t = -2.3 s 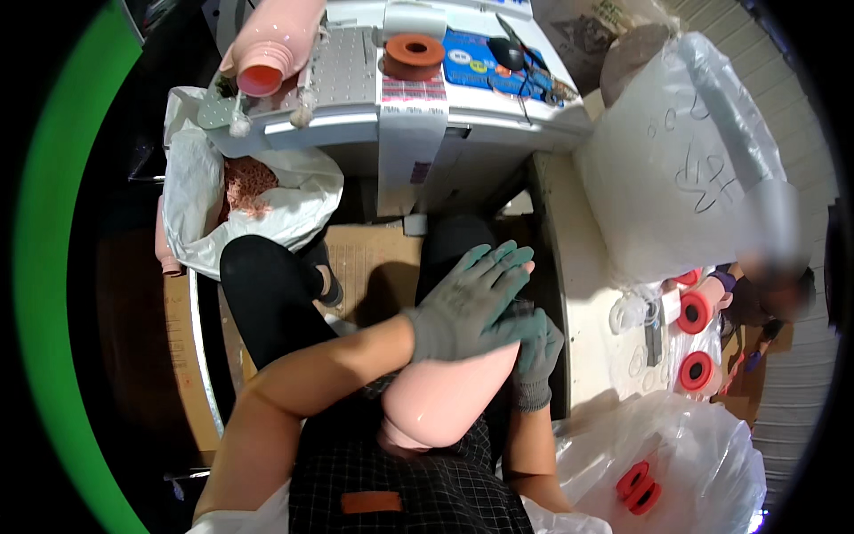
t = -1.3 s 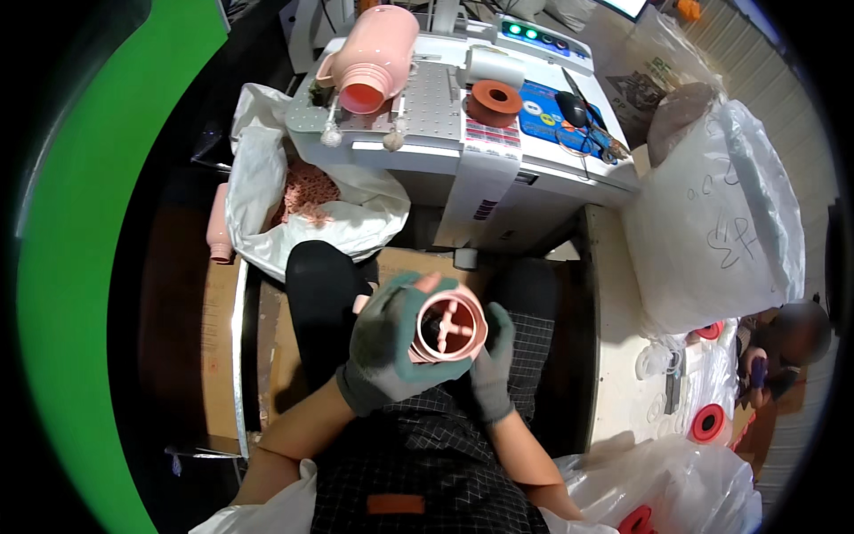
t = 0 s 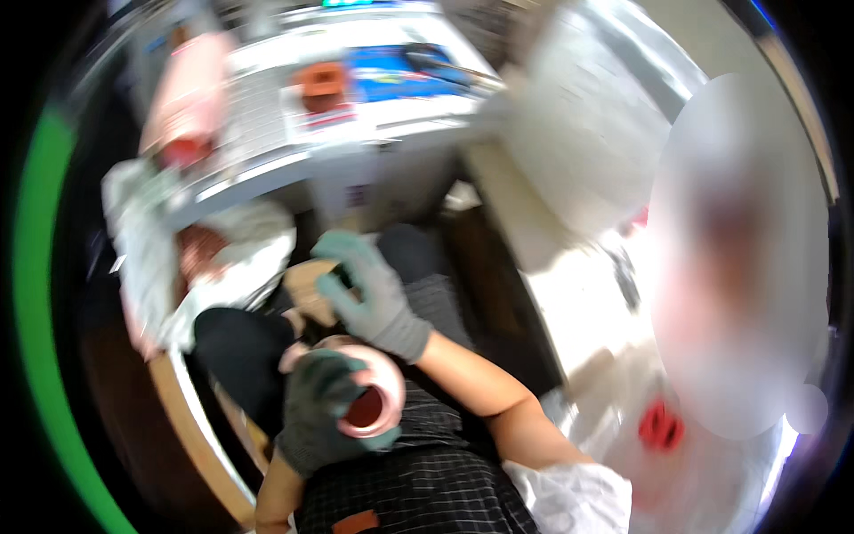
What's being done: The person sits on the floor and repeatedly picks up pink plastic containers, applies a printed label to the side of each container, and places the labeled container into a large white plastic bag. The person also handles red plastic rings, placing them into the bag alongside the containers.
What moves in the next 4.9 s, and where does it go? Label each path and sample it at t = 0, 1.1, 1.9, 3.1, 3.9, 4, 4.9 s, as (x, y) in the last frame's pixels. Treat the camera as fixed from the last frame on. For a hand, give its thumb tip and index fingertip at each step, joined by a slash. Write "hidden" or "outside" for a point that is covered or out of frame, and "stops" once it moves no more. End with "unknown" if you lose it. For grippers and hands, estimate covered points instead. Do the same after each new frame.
pink plastic jug with handle: (358, 380) (385, 353) (365, 329) (393, 366) (393, 366) (393, 366) (402, 366)
white strip of printed labels: (344, 180) (344, 180) (344, 180) (344, 180) (362, 170) (354, 170) (341, 172)
left hand: (389, 413)/(372, 374) (400, 370)/(398, 341) (371, 362)/(369, 330) (334, 222)/(306, 204) (376, 218)/(366, 195) (374, 217)/(365, 205) (416, 376)/(420, 364)
right hand: (333, 283)/(337, 247) (426, 334)/(425, 294) (374, 387)/(367, 349) (445, 400)/(450, 361) (381, 235)/(379, 207) (373, 235)/(374, 209) (442, 406)/(445, 354)

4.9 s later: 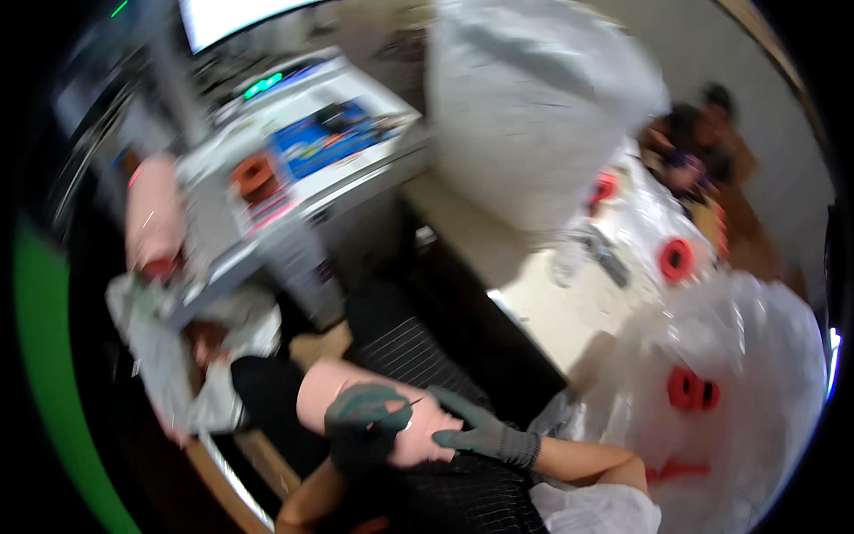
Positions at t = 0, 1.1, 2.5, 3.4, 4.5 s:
pink plastic jug with handle: (374, 411) (341, 405) (333, 430) (162, 206) (162, 206)
pink plastic jug with handle: (156, 214) (156, 214) (155, 206) (355, 392) (356, 417)
left hand: (387, 417)/(386, 407) (301, 415)/(259, 395) (357, 470)/(338, 467) (328, 465)/(319, 457) (339, 313)/(328, 290)
right hand: (433, 439)/(430, 390) (412, 455)/(411, 381) (175, 272)/(141, 238) (384, 320)/(387, 334) (370, 366)/(377, 371)

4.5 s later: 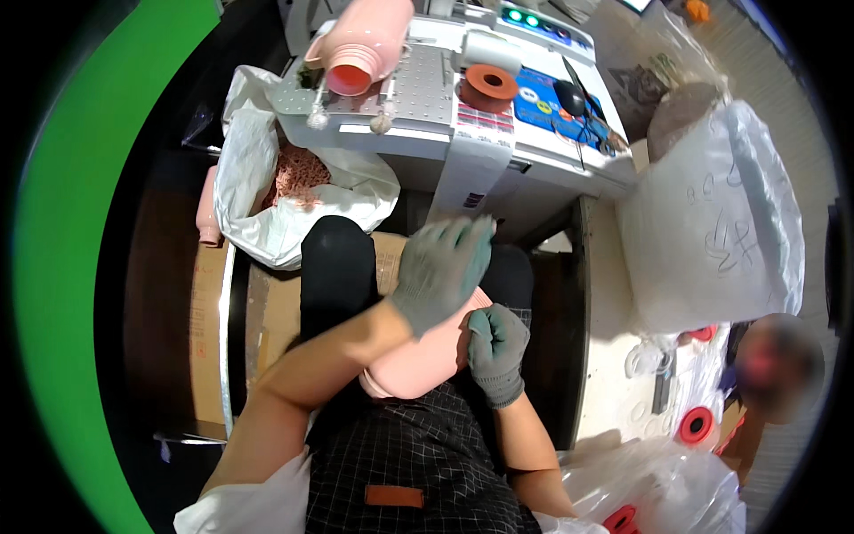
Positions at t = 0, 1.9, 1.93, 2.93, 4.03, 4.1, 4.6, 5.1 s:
pink plastic jug with handle: (424, 350) (435, 337) (435, 335) (475, 376) (453, 382) (452, 383) (533, 382) hidden
red plastic ring base: hidden (611, 494) (610, 491) (605, 366) (516, 377) (513, 383) (618, 390) (695, 373)
left hand: (483, 252)/(490, 226) (396, 282)/(399, 285) (397, 278)/(400, 279) (405, 339)/(415, 321) (425, 400)/(414, 375) (424, 401)/(417, 374) (424, 366)/(418, 319) (235, 260)/(231, 260)
right hand: (473, 316)/(471, 324) (589, 503)/(615, 496) (589, 497)/(614, 488) (543, 384)/(578, 352) (543, 305)/(517, 283) (525, 303)/(500, 279) (591, 398)/(604, 384) (642, 341)/(635, 324)

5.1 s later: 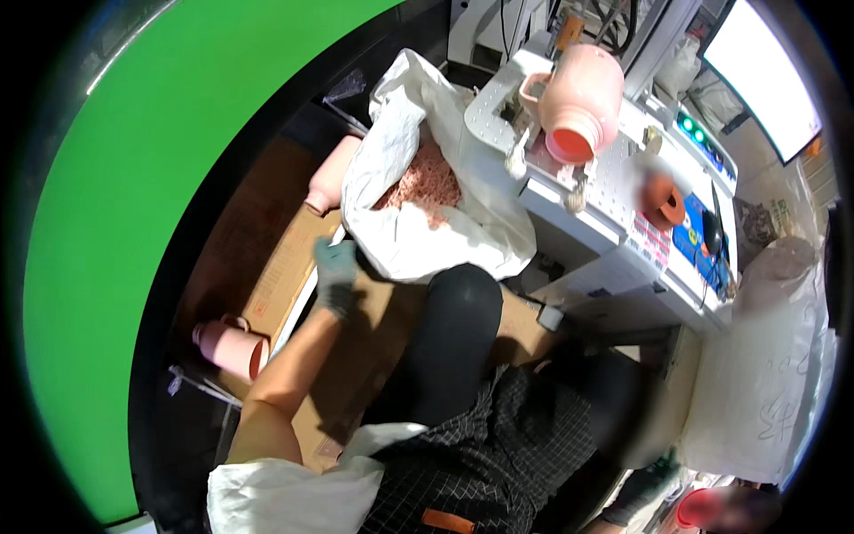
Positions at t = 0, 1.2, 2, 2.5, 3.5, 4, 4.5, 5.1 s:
pink plastic jug with handle: (334, 174) (540, 388) (527, 428) (522, 453) (502, 417) (527, 426) (531, 429) (513, 417)
left hand: (345, 247)/(339, 244) (521, 451)/(538, 439) (535, 492)/(582, 457) (525, 500)/(556, 447) (514, 454)/(578, 414) (546, 459)/(607, 385) (540, 456)/(545, 445) (547, 432)/(566, 407)
right hand: (670, 468)/(670, 451) (552, 433)/(580, 395) (537, 488)/(546, 479) (528, 495)/(527, 484) (624, 467)/(624, 463) (646, 500)/(656, 498) (593, 434)/(624, 399) (550, 453)/(565, 423)

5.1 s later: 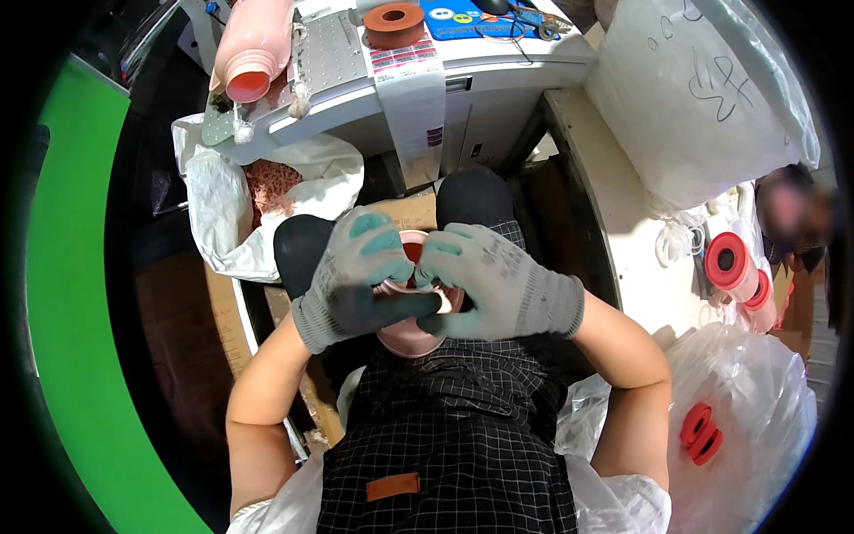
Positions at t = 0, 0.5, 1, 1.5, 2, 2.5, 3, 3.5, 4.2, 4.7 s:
pink plastic jug with handle: (411, 304) (410, 296) (409, 297) (413, 298) (487, 319) (478, 319) (484, 295) (457, 297) (446, 324) (440, 324)
left hand: (424, 298)/(412, 264) (402, 225)/(399, 204) (394, 234)/(389, 217) (418, 223)/(393, 209) (445, 332)/(432, 297) (426, 336)/(419, 298) (404, 274)/(410, 263) (395, 252)/(396, 237) (408, 232)/(409, 204) (407, 227)/(409, 201)
right hand: (427, 317)/(423, 278) (416, 254)/(419, 239) (412, 268)/(399, 232) (451, 296)/(422, 249) (543, 340)/(561, 295) (527, 389)/(563, 316) (520, 379)/(557, 301) (513, 355)/(511, 331) (445, 229)/(446, 236) (455, 226)/(451, 234)

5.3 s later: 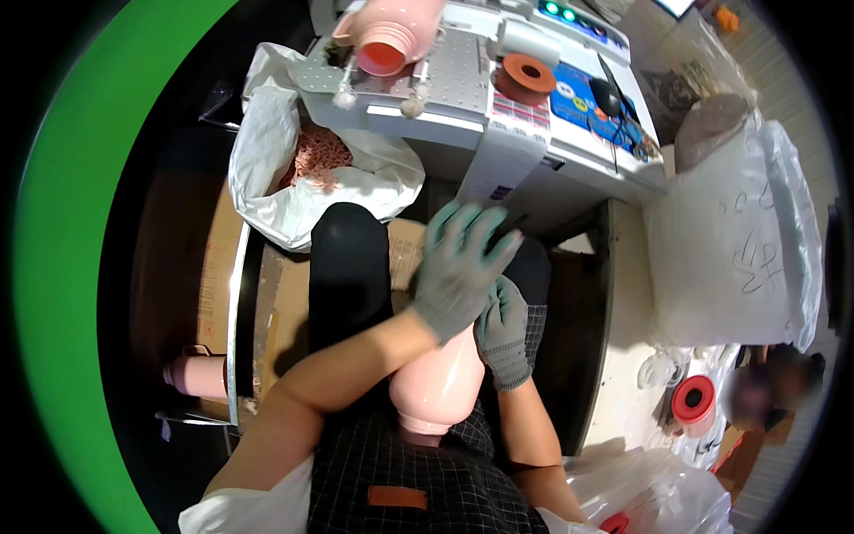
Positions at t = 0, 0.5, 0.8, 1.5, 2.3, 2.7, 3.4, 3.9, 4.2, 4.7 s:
pink plastic jug with handle: (440, 367) (441, 363) (446, 359) (437, 356) (440, 318) (461, 305) (455, 362) stops
white strip of printed labels: (500, 167) (500, 167) (500, 167) (500, 167) (500, 167) (500, 167) (525, 179) (517, 179) (524, 177) (533, 174)
left hand: (489, 267)/(507, 243) (480, 262)/(499, 237) (458, 302)/(472, 271) (471, 216)/(483, 188) (427, 216)/(420, 233) (413, 225)/(426, 218) (494, 212)/(494, 205) (481, 219)/(485, 215) (511, 236)/(512, 204) (511, 256)/(512, 244)
right hand: (491, 288)/(485, 285) (493, 287)/(487, 284) (495, 291)/(487, 285) (492, 289)/(485, 290) (441, 416)/(516, 332) (486, 401)/(537, 340) (541, 329)/(548, 306) (521, 240)/(517, 220) (523, 251)/(517, 238) (532, 258)/(533, 235)

